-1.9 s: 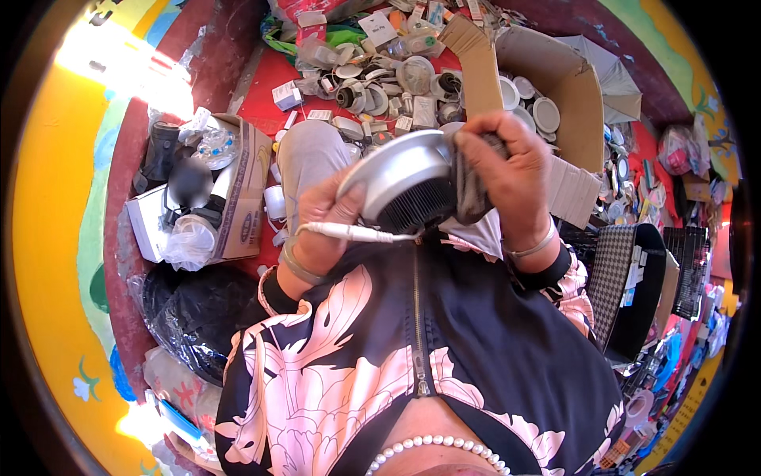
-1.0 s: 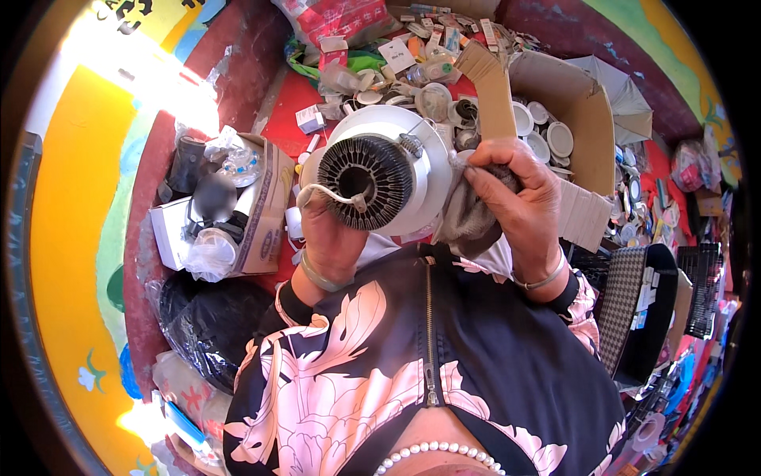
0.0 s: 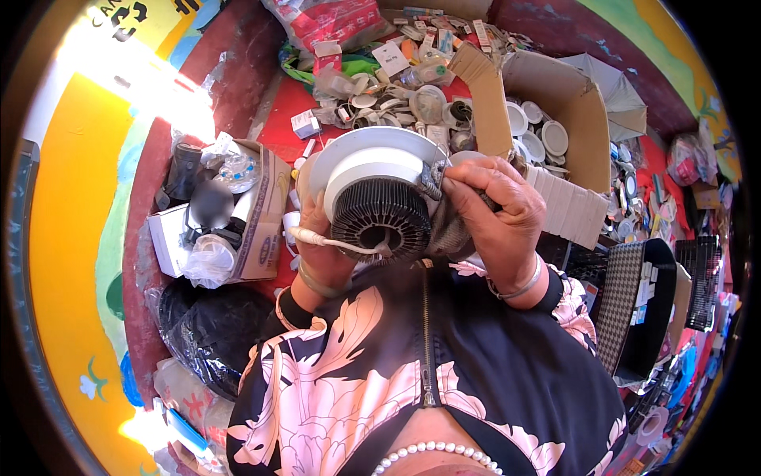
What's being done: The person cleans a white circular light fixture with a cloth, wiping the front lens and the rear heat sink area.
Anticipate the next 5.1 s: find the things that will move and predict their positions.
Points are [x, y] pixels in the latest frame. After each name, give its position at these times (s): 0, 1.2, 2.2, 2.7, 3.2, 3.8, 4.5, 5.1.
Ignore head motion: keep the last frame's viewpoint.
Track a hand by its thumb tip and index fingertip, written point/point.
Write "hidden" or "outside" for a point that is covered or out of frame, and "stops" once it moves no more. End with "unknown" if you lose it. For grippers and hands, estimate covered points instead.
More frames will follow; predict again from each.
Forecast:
white round light fixture with black heat sink: [377, 194] [384, 187] [405, 208] [379, 195] [378, 192] [380, 187] [384, 189] [389, 195]
gray cleaning cloth: [452, 217] [459, 220] [515, 208] [488, 165] [491, 172] [547, 203] [455, 231] [460, 232]
left hand: [364, 217]/[358, 188] [325, 204]/[344, 179] [363, 203]/[382, 190] [328, 189]/[346, 175] [323, 188]/[349, 170] [318, 180]/[346, 162] [328, 190]/[341, 171] [335, 205]/[350, 186]
right hand: [452, 184]/[453, 171] [452, 192]/[458, 179] [534, 174]/[537, 154] [530, 183]/[516, 146] [551, 187]/[543, 171] [644, 193]/[619, 166] [446, 200]/[451, 197] [451, 205]/[456, 198]

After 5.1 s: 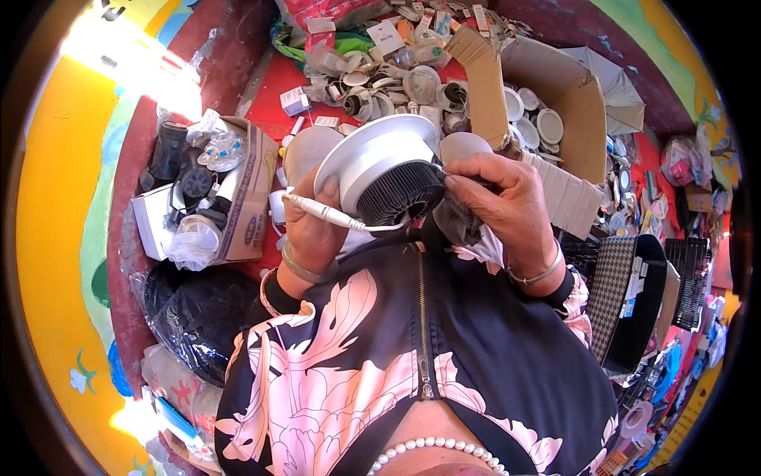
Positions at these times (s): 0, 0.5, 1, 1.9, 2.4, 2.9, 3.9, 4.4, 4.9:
white round light fixture with black heat sink: [384, 173] [405, 190] [387, 180] [387, 180] [394, 183] [397, 195] [366, 164] [381, 173] [384, 181]
gray cleaning cloth: [459, 214] [465, 215] [487, 193] [455, 207] [490, 186] [464, 214] [462, 209] [459, 206] [456, 205]
left hand: [325, 182]/[343, 162] [371, 223]/[386, 188] [328, 183]/[348, 162] [340, 204]/[352, 177] [337, 167]/[357, 154] [346, 168]/[367, 160] [284, 173]/[314, 144] [323, 189]/[334, 168] [333, 205]/[343, 174]
right hand: [451, 185]/[455, 178] [451, 180]/[461, 178] [505, 146]/[513, 137] [450, 177]/[457, 172] [498, 166]/[496, 150] [477, 199]/[454, 199] [462, 184]/[465, 174] [455, 180]/[453, 172] [447, 176]/[456, 172]

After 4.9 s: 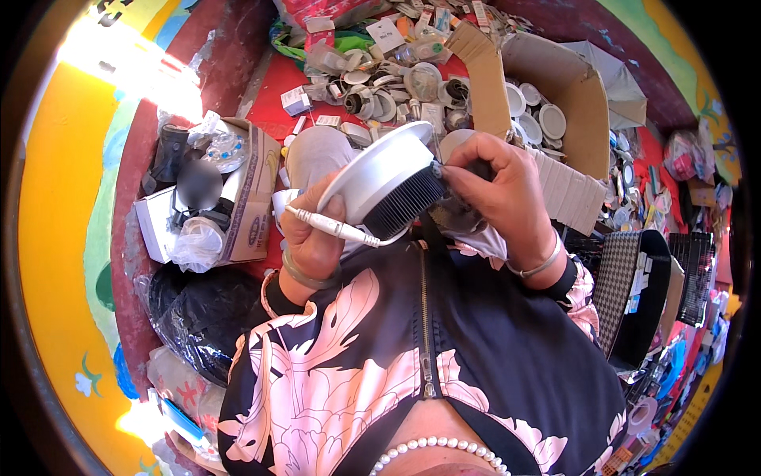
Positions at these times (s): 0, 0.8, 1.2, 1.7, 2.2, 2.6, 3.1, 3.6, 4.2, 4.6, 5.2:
white round light fixture with black heat sink: [385, 181] [406, 198] [381, 172] [366, 151] [357, 145] [369, 124] [386, 94] [395, 100] [424, 133] [417, 124] [438, 129]
gray cleaning cloth: [459, 205] [470, 219] [460, 213] [452, 195] [444, 196] [444, 184] [422, 177] [422, 176] [502, 174] [527, 160] [500, 173]
left hand: [335, 207]/[345, 175] [373, 224]/[390, 195] [313, 177]/[332, 152] [302, 160]/[326, 137] [301, 154]/[322, 132] [315, 129]/[333, 107] [335, 99]/[354, 77] [339, 100]/[358, 81] [379, 123]/[398, 112] [369, 122]/[388, 110] [377, 131]/[401, 112]
right hand: [449, 175]/[459, 171] [452, 190]/[458, 185] [451, 195]/[449, 183] [450, 158]/[450, 146] [451, 160]/[444, 156] [436, 118]/[428, 93] [428, 146]/[422, 123] [444, 148]/[428, 120] [579, 151]/[560, 133] [578, 147]/[556, 120] [501, 159]/[477, 140]

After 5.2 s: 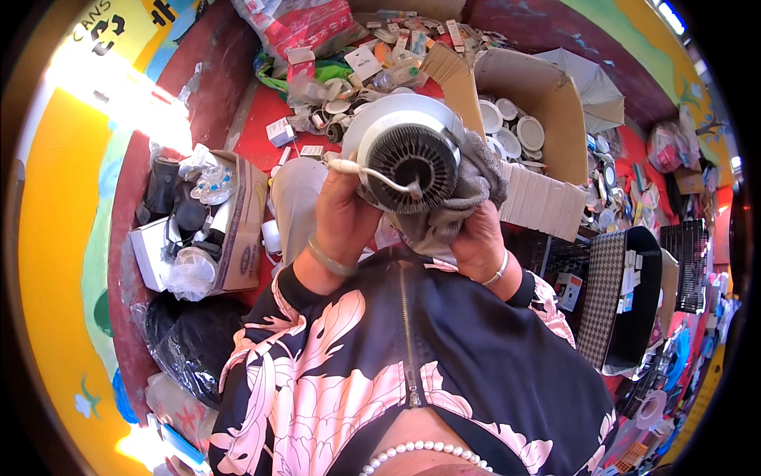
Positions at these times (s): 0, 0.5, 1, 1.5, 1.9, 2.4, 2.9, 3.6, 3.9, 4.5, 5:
white round light fixture with black heat sink: [404, 155] [421, 171] [446, 137] [377, 161] [382, 169] [420, 218] [419, 144] [402, 208] [387, 188] [381, 185] [377, 182]
gray cleaning cloth: [466, 190] [490, 189] [502, 181] [437, 182] [452, 188] [378, 195] [376, 196] [358, 166] [487, 108] [371, 167] [415, 220]
left hand: [348, 161]/[370, 142] [366, 163]/[382, 151] [390, 157]/[414, 147] [345, 144]/[383, 123] [365, 159]/[393, 139] [410, 210]/[407, 167] [390, 218]/[371, 174] [355, 189]/[393, 170] [350, 178]/[385, 162] [348, 185]/[377, 168] [357, 178]/[391, 169]
right hand: [465, 177]/[442, 161] [495, 174]/[473, 158] [485, 181]/[480, 153] [439, 214]/[424, 191] [444, 202]/[438, 153] [410, 172]/[377, 119] [378, 223]/[334, 180] [392, 162]/[365, 117] [517, 97]/[513, 83] [381, 238]/[337, 214] [454, 213]/[432, 193]

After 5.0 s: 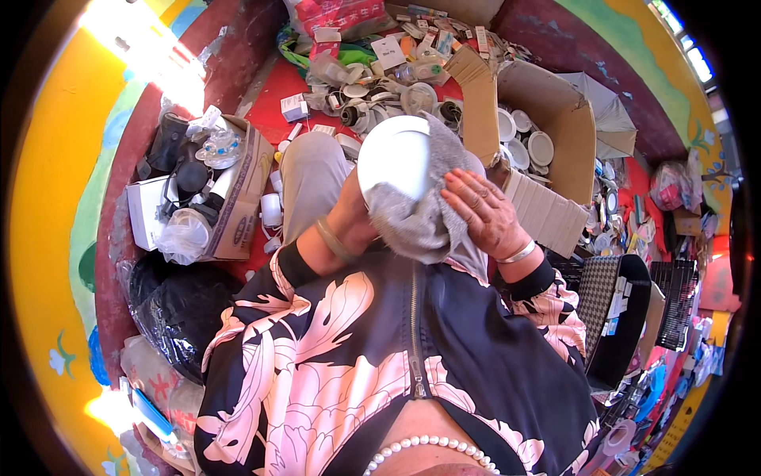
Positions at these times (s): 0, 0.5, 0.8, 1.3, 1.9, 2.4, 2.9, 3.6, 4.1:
white round light fixture with black heat sink: [398, 164] [403, 135] [439, 126] [445, 156] [439, 135] [442, 157] [437, 139] [434, 133] [433, 139]
gray cleaning cloth: [428, 208] [526, 173] [462, 180] [484, 171] [456, 184] [478, 173] [451, 190] [465, 160] [470, 156]
left hand: [378, 157]/[414, 154] [390, 123]/[383, 106] [442, 146]/[394, 94] [453, 203]/[458, 147] [441, 155]/[406, 99] [448, 203]/[451, 140] [435, 160]/[405, 106] [436, 161]/[408, 103] [442, 174]/[415, 109]
right hand: [466, 207]/[449, 184] [562, 170]/[537, 143] [466, 172]/[477, 137] [490, 151]/[477, 122] [459, 173]/[458, 153] [475, 149]/[468, 130] [454, 184]/[445, 165] [464, 145]/[450, 133] [471, 120]/[454, 122]

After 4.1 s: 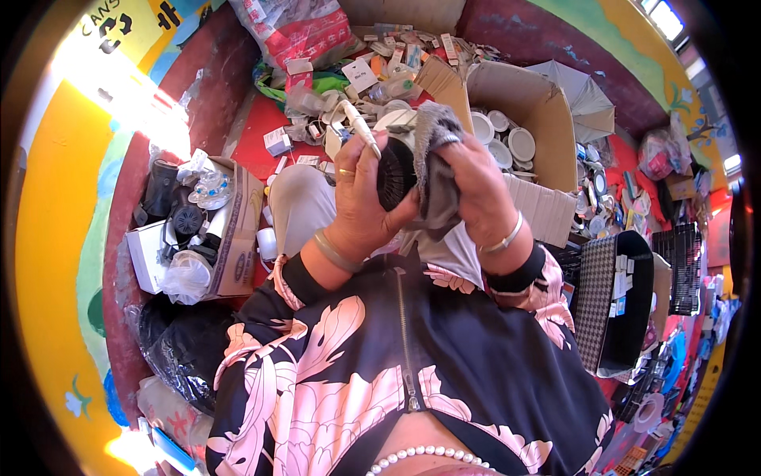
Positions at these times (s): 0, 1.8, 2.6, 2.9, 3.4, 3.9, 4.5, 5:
white round light fixture with black heat sink: [400, 157] [379, 150] [396, 169] [409, 169] [447, 157] [412, 187] [394, 190] [382, 178]
gray cleaning cloth: [436, 167] [436, 189] [422, 212] [448, 216] [496, 191] [477, 212] [466, 202] [470, 183]
left hand: [414, 188]/[377, 132] [390, 159]/[387, 129] [367, 159]/[408, 157] [380, 156]/[419, 154] [363, 180]/[383, 175] [354, 172]/[384, 163] [340, 163]/[370, 166] [344, 177]/[355, 173]
right hand: [432, 133]/[417, 137] [436, 177]/[438, 146] [426, 197]/[424, 168] [443, 194]/[446, 166] [507, 166]/[482, 148] [473, 176]/[453, 162] [436, 196]/[430, 168] [482, 173]/[470, 153]

